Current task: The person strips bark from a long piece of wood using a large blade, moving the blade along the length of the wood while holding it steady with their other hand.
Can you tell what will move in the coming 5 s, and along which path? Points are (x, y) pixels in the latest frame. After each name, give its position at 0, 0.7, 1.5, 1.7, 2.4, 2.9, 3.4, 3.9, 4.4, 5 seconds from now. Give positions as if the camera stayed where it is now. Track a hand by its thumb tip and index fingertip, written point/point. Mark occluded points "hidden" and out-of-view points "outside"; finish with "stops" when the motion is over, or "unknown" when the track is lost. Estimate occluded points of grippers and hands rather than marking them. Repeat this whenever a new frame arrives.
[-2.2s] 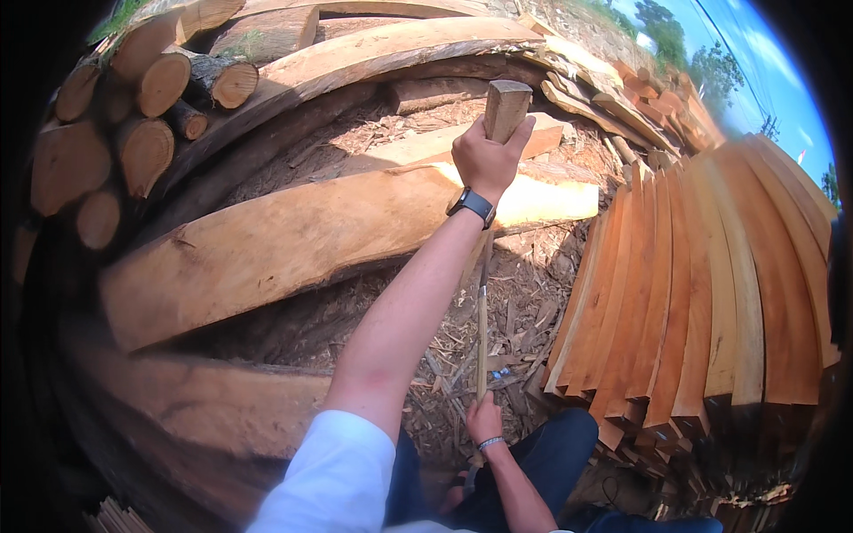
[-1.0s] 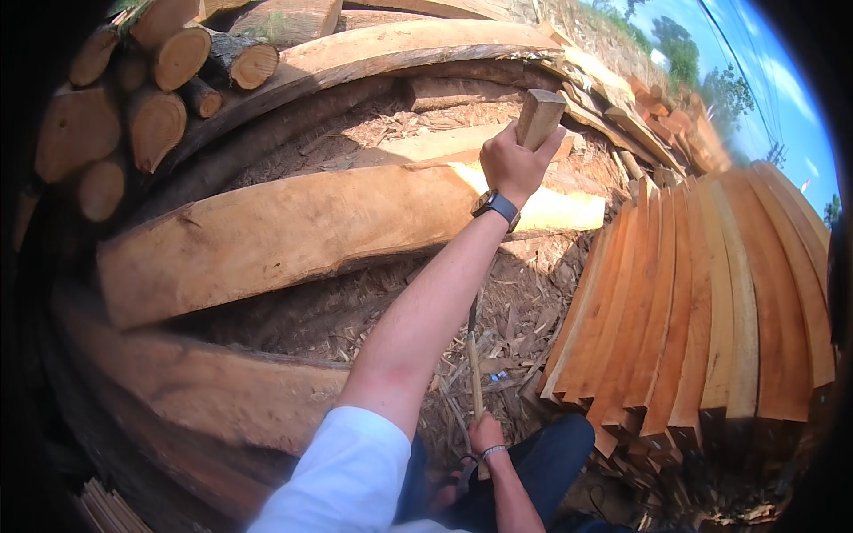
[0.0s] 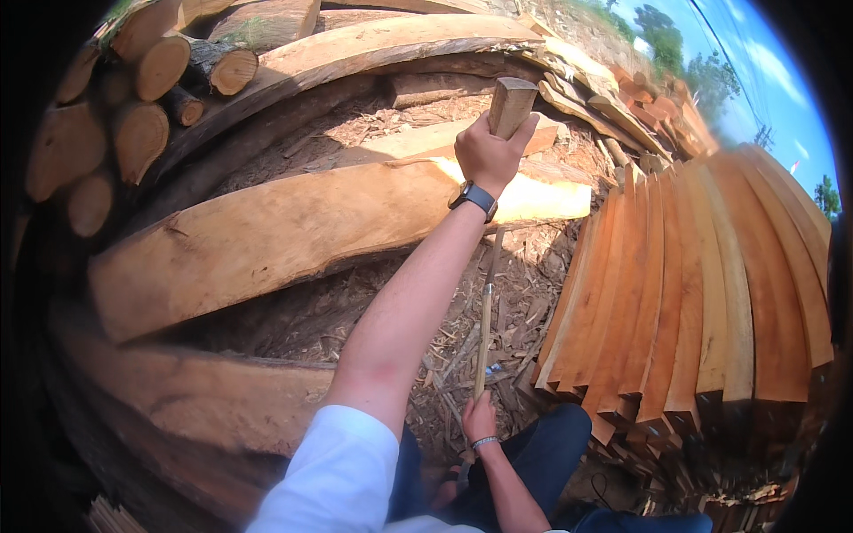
tapered wooden stake: (507, 120) (512, 121) (501, 223) (513, 206) (531, 206) (516, 201) (509, 202) (505, 200) (512, 202) (511, 207)
long blade with wooden handle: (484, 333) (474, 356) (463, 363) (472, 349) (455, 353) (464, 326) (451, 352) (514, 326) (461, 330) (452, 346)
left hand: (536, 119)/(512, 122) (542, 122)/(519, 126) (547, 120)/(523, 111) (550, 111)/(532, 104) (546, 68)/(532, 97) (542, 73)/(520, 76) (532, 75)/(515, 86) (519, 69)/(503, 85) (534, 75)/(517, 91) (531, 75)/(515, 92)
right hand: (466, 404)/(477, 403) (459, 408)/(469, 408) (457, 407)/(463, 407) (457, 404)/(463, 404) (442, 410)/(443, 408) (455, 385)/(452, 391) (449, 388)/(435, 403) (484, 381)/(465, 387) (458, 390)/(451, 395) (448, 390)/(436, 406)

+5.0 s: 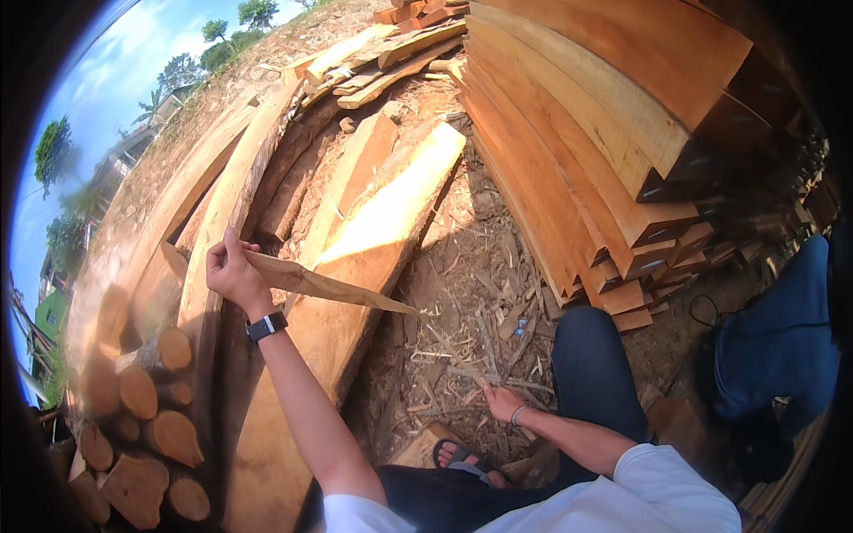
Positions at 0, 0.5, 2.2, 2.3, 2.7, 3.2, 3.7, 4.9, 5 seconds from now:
long blade with wooden handle: (457, 357) (452, 351) (461, 361) (461, 360) (459, 309) (442, 334) (458, 356) stops
left hand: (229, 226)/(239, 242) (226, 228)/(236, 242) (246, 209)/(253, 224) (251, 203)/(259, 218) (238, 221)/(246, 237) (242, 218)/(251, 234) stops
right hand: (485, 388)/(493, 405) (483, 384)/(493, 403) (485, 387)/(492, 409) (485, 386)/(493, 408) (488, 361)/(497, 374) (483, 375)/(491, 382) (487, 385)/(498, 401) (489, 392)/(494, 394) (486, 393)/(489, 399)

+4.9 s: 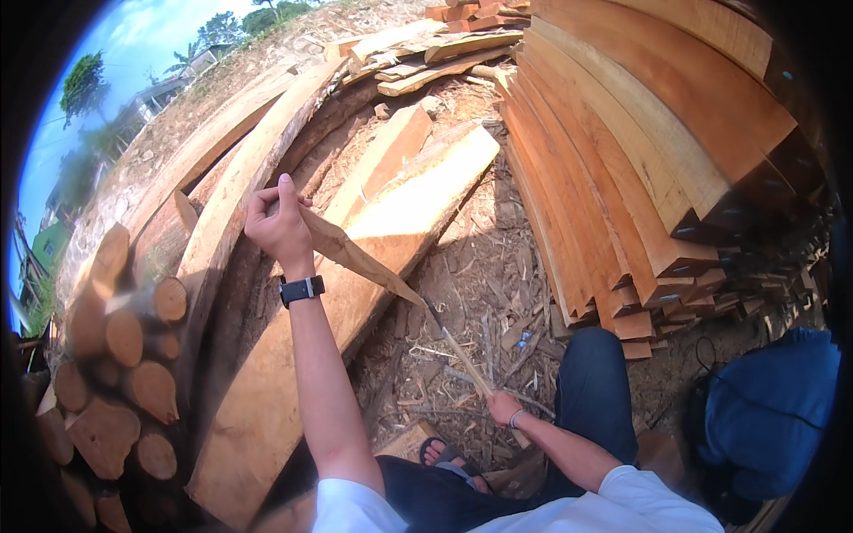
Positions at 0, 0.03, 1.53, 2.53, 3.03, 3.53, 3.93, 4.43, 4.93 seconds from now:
tapered wooden stake: (352, 255) (352, 255) (355, 255) (346, 254) (343, 258) (345, 259) (340, 261) (337, 260) (332, 264)
long blade with wooden handle: (465, 357) (464, 360) (469, 361) (456, 347) (461, 358) (465, 339) (460, 328) (462, 365) (462, 367)

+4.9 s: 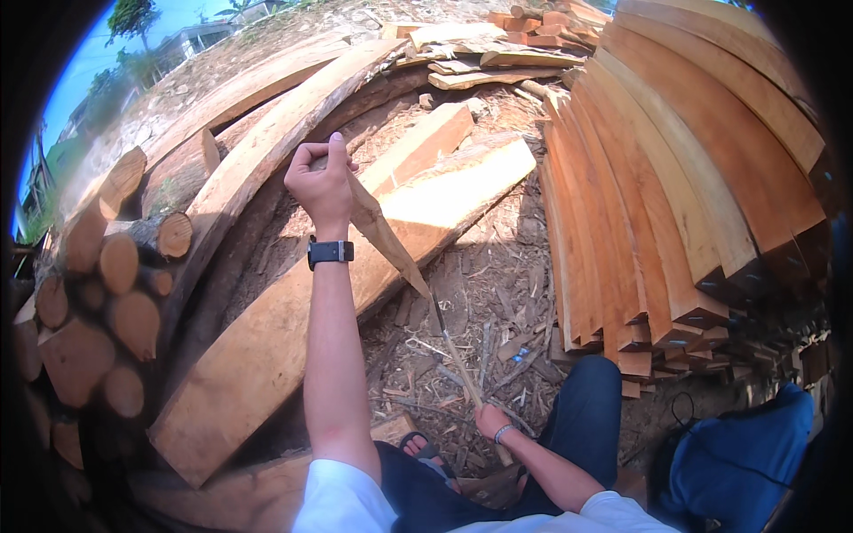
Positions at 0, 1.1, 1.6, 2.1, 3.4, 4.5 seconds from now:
long blade with wooden handle: (461, 368) (464, 355) (468, 376) (474, 363) (474, 332) (470, 368)
left hand: (336, 134)/(337, 151) (337, 132)/(340, 151) (345, 134)/(347, 154) (350, 134)/(352, 154) (364, 130)/(364, 149) (362, 122)/(361, 143)
right hand: (476, 408)/(483, 418) (481, 391)/(475, 408) (482, 407)/(489, 422) (489, 398)/(498, 408) (485, 393)/(493, 399) (480, 400)/(480, 413)

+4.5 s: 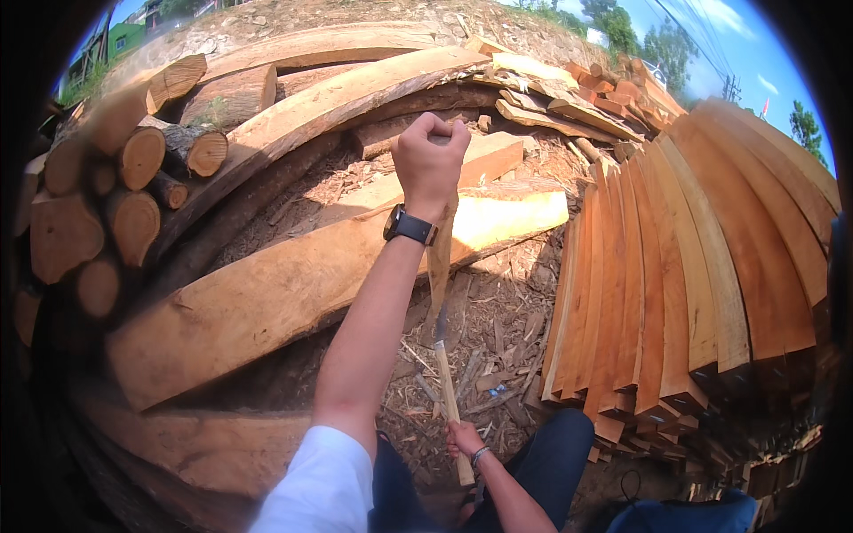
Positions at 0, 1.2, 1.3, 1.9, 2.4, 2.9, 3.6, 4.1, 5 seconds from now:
long blade with wooden handle: (448, 386) (447, 382) (450, 367) (445, 387) (443, 382) (448, 384) (461, 367) (446, 368) (466, 354)
left hand: (459, 122)/(449, 141) (448, 118)/(438, 138) (444, 119)/(436, 138) (444, 119)/(437, 138) (441, 118)/(435, 138) (433, 116)/(427, 135) (431, 119)/(425, 136) (428, 118)/(422, 136) (423, 111)/(413, 130)

